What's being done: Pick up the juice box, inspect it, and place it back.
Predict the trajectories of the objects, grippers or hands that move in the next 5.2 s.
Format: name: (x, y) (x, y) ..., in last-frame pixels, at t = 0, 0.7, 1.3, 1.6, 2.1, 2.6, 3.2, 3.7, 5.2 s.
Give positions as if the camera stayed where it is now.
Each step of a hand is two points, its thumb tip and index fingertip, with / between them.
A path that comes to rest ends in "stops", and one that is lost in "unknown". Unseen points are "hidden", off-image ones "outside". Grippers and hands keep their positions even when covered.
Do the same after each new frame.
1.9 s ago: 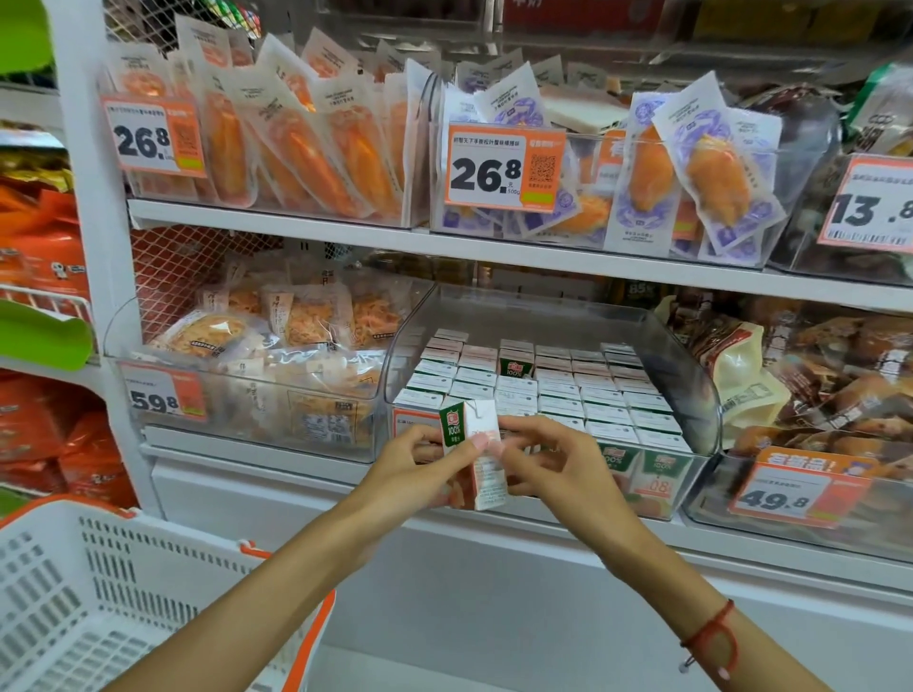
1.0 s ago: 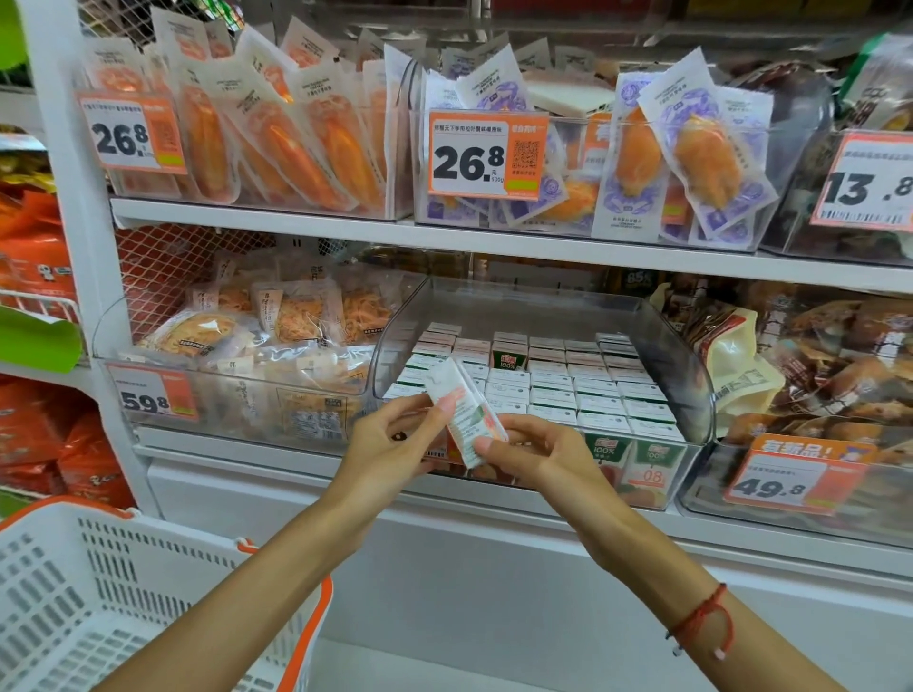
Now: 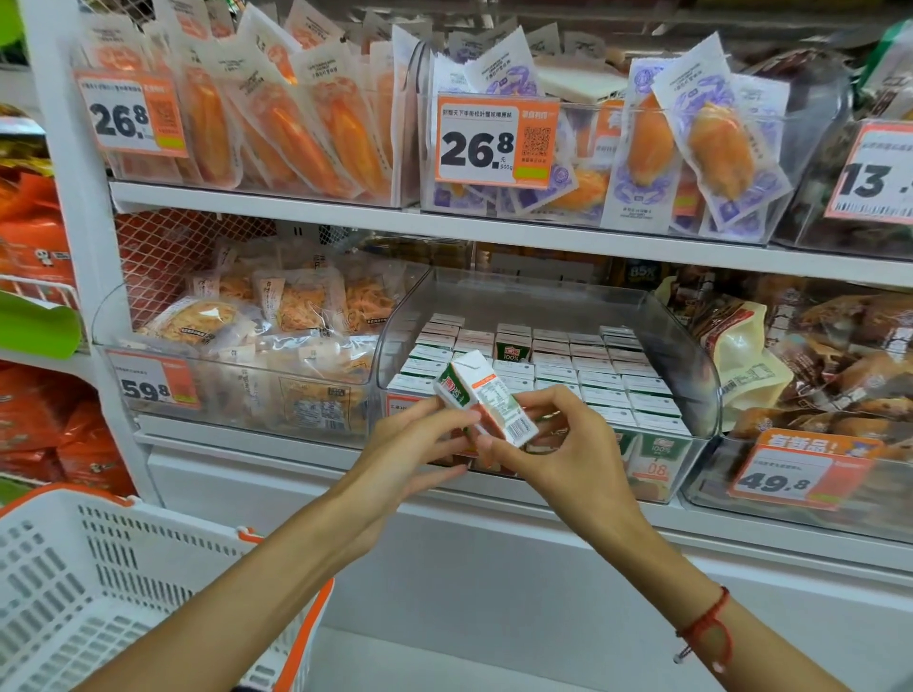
green and white apple juice box: (485, 404) (494, 411) (477, 406) (444, 410) (496, 426) (489, 422) (506, 424) (500, 412) (515, 346)
left hand: (478, 413)/(483, 394) (500, 452)/(491, 373) (492, 441)/(475, 366) (431, 387)/(437, 372) (482, 401)/(487, 436) (477, 384)/(483, 436) (505, 490)/(481, 363) (501, 410)/(507, 366) (518, 358)/(521, 339)
right hand: (476, 436)/(510, 402) (520, 401)/(500, 376) (511, 420)/(502, 371) (483, 447)/(466, 400) (513, 397)/(492, 413) (519, 389)/(501, 427) (508, 416)/(505, 398) (503, 432)/(501, 381) (606, 388)/(585, 403)

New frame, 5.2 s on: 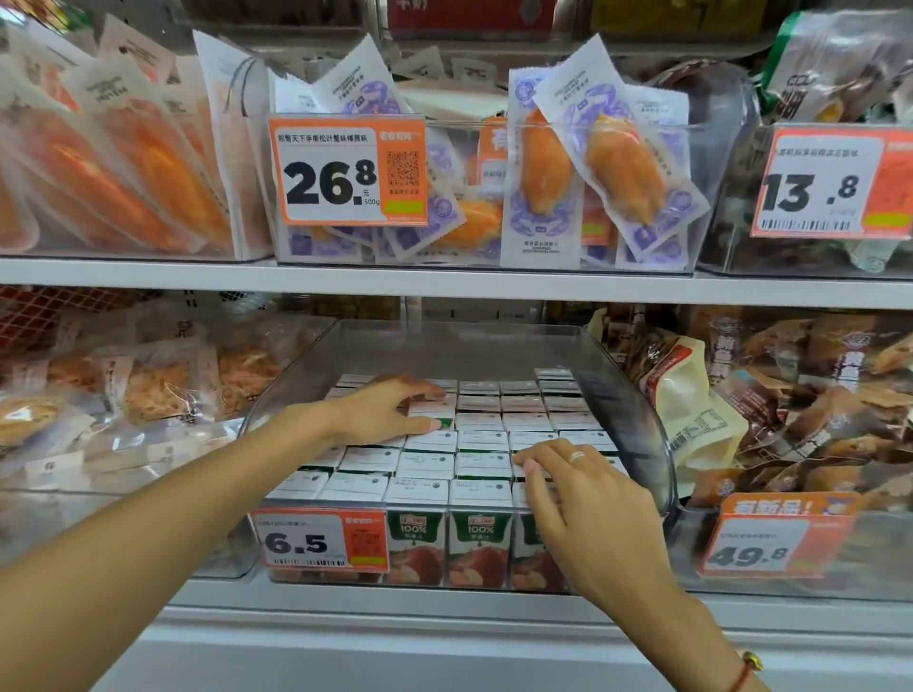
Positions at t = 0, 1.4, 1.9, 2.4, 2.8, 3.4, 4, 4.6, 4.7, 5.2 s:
green and white apple juice box: (441, 395) (434, 377) (379, 504) (377, 545) (365, 556) (366, 549) (361, 531) (367, 509) (364, 508) (342, 540)
left hand: (438, 422)/(444, 395) (433, 364)/(430, 338) (337, 436)/(350, 430) (359, 536)/(355, 500) (367, 520)/(344, 514) (339, 500)/(361, 487) (352, 507)/(346, 504) (345, 492)/(358, 485) (354, 494)/(366, 497) (329, 541)/(351, 479)
right hand: (535, 461)/(517, 477) (534, 461)/(522, 478) (424, 448)/(395, 486) (377, 529)/(397, 506) (357, 564)/(383, 509) (355, 577)/(366, 539) (332, 601)/(385, 506) (369, 543)/(383, 502) (356, 562)/(385, 498) (360, 575)/(346, 521)

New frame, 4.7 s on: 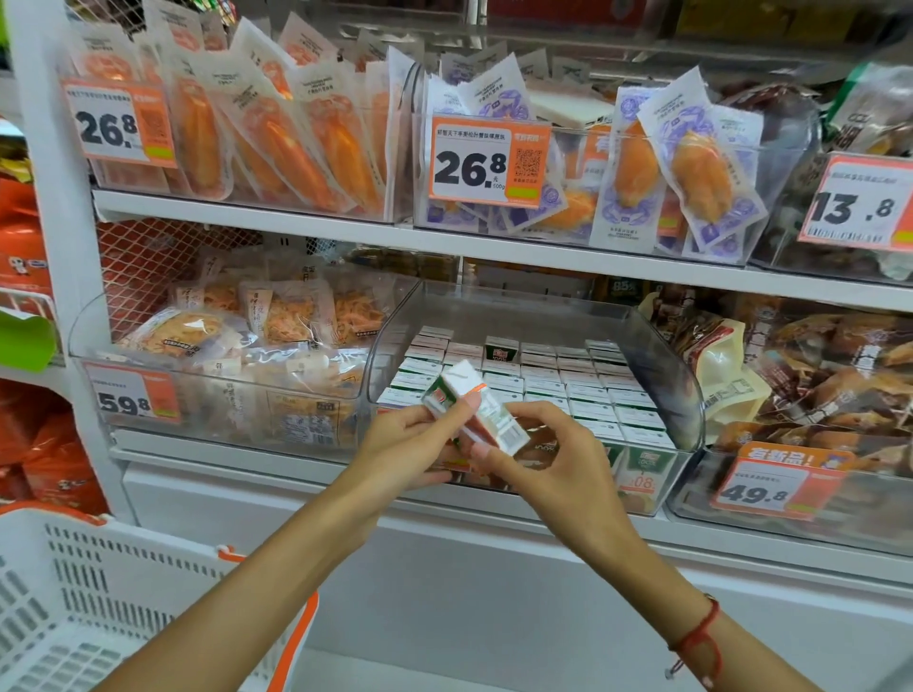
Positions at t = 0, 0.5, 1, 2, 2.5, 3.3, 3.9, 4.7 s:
green and white apple juice box: (475, 412) (463, 429) (495, 428) (477, 455) (495, 439) (499, 408) (512, 407) (506, 329)
left hand: (473, 399)/(473, 406) (465, 422)/(465, 392) (506, 470)/(498, 388) (467, 419)/(475, 450) (479, 415)/(481, 439) (488, 406)/(477, 382) (497, 427)/(484, 352) (515, 344)/(518, 311)
right hand: (473, 444)/(492, 407) (484, 446)/(464, 418) (487, 471)/(505, 400) (495, 431)/(478, 435) (521, 415)/(496, 429) (516, 415)/(507, 394) (545, 395)/(520, 410) (588, 400)/(579, 404)

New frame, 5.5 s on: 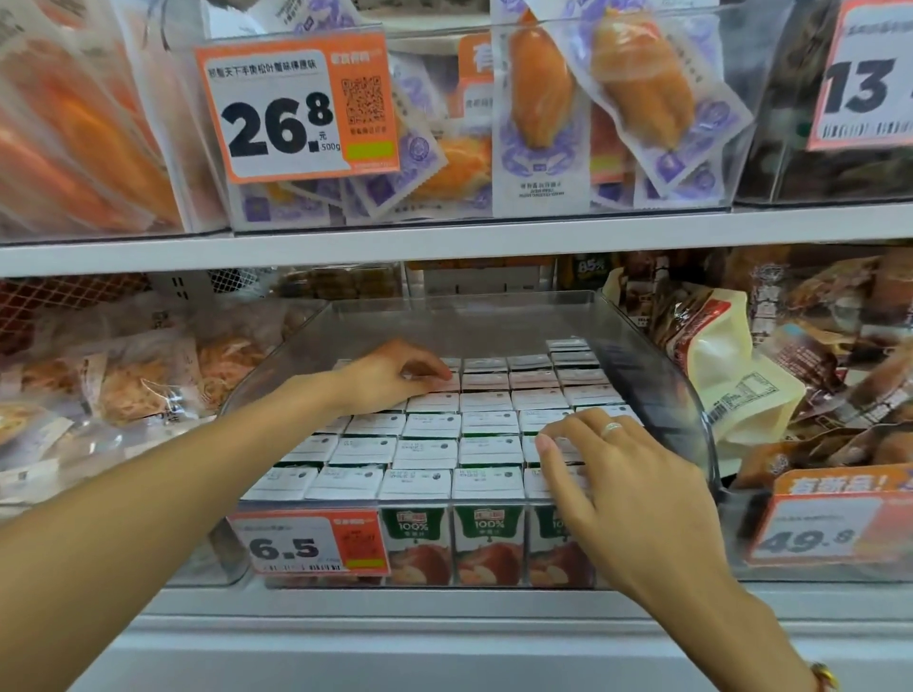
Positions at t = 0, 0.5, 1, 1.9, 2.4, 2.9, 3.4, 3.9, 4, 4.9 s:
green and white apple juice box: (444, 364) (441, 364) (438, 359) (347, 565) (340, 569) (328, 561) (326, 562) (350, 551) (340, 551) (353, 544)
left hand: (439, 385)/(451, 382) (438, 365)/(454, 352) (434, 351)/(427, 346) (291, 464)/(295, 445) (323, 562)/(335, 530) (315, 557)/(355, 547) (333, 596)/(337, 489) (347, 546)/(338, 530) (329, 538)/(325, 523) (315, 526)/(353, 529)
right hand: (548, 439)/(548, 460) (542, 436)/(540, 448) (484, 487)/(527, 453) (340, 516)/(323, 526) (361, 514)/(367, 544) (358, 545)/(352, 545) (318, 636)/(329, 540) (319, 604)/(390, 512) (323, 594)/(377, 517) (336, 620)/(361, 507)

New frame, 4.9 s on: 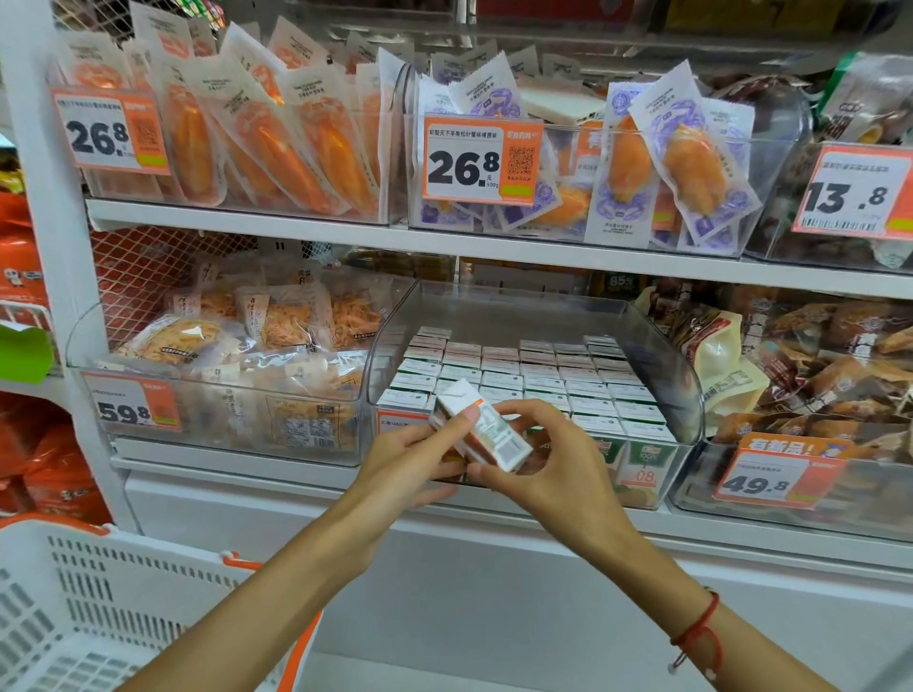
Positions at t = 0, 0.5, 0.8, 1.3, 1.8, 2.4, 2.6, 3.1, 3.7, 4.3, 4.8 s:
green and white apple juice box: (482, 428) (442, 424) (468, 427) (471, 414) (504, 419) (495, 419) (486, 421) (474, 413) (499, 415) (509, 414) (523, 420)
left hand: (471, 409)/(481, 421) (440, 393)/(453, 415) (455, 405)/(466, 426) (468, 410)/(468, 373) (484, 442)/(501, 383) (490, 427)/(495, 381) (479, 420)/(478, 374) (453, 397)/(454, 375) (481, 406)/(487, 433) (524, 428)/(483, 393) (504, 417)/(483, 374)
right hand: (468, 469)/(486, 409) (483, 441)/(470, 418) (469, 450)/(486, 416) (503, 425)/(497, 370) (506, 443)/(517, 387) (511, 423)/(514, 356) (495, 444)/(487, 365) (500, 449)/(495, 381) (538, 390)/(512, 412) (546, 376)/(511, 402) (532, 404)/(504, 408)

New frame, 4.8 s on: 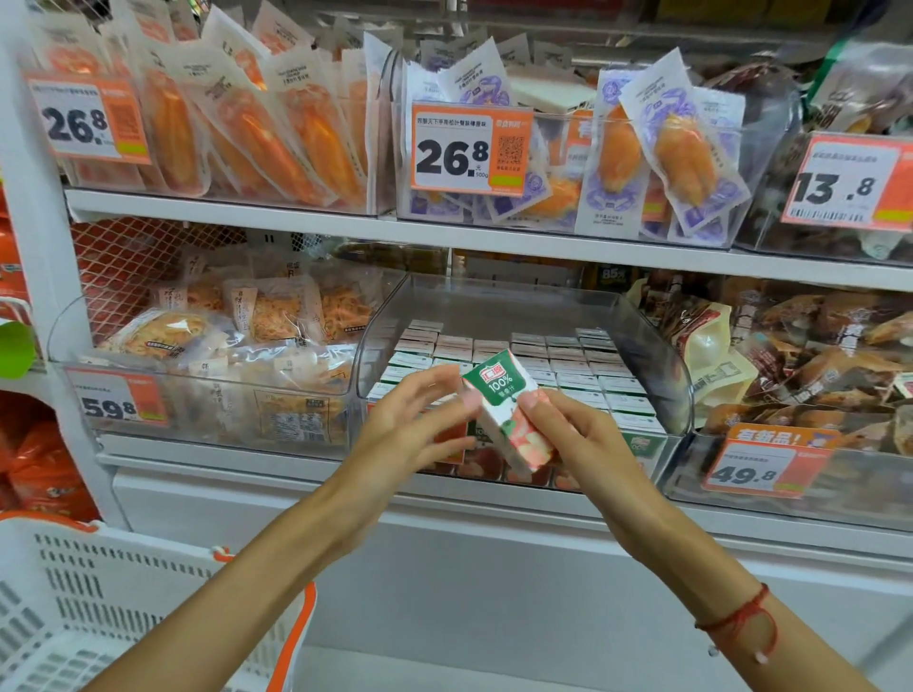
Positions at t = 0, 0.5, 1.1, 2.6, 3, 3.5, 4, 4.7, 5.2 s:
green and white apple juice box: (511, 412) (507, 394) (461, 311) (495, 337) stops
green and white apple juice box: (532, 448) (532, 448) (532, 448) (532, 448) (532, 448) (532, 448) (532, 448) (532, 448) (537, 420)
left hand: (493, 409)/(472, 366) (479, 384)/(483, 377) (458, 313)/(436, 297) (486, 338)/(501, 331) (485, 338)/(495, 324) (542, 409)/(546, 407) (479, 431)/(487, 389) (489, 444)/(486, 387) (485, 444)/(486, 385)
right hand: (522, 396)/(494, 400) (524, 373)/(509, 360) (549, 383)/(549, 385) (552, 382)/(548, 387) (550, 383)/(550, 389) (579, 404)/(561, 398) (547, 408)/(541, 413) (538, 429)/(532, 405) (543, 399)/(545, 384)

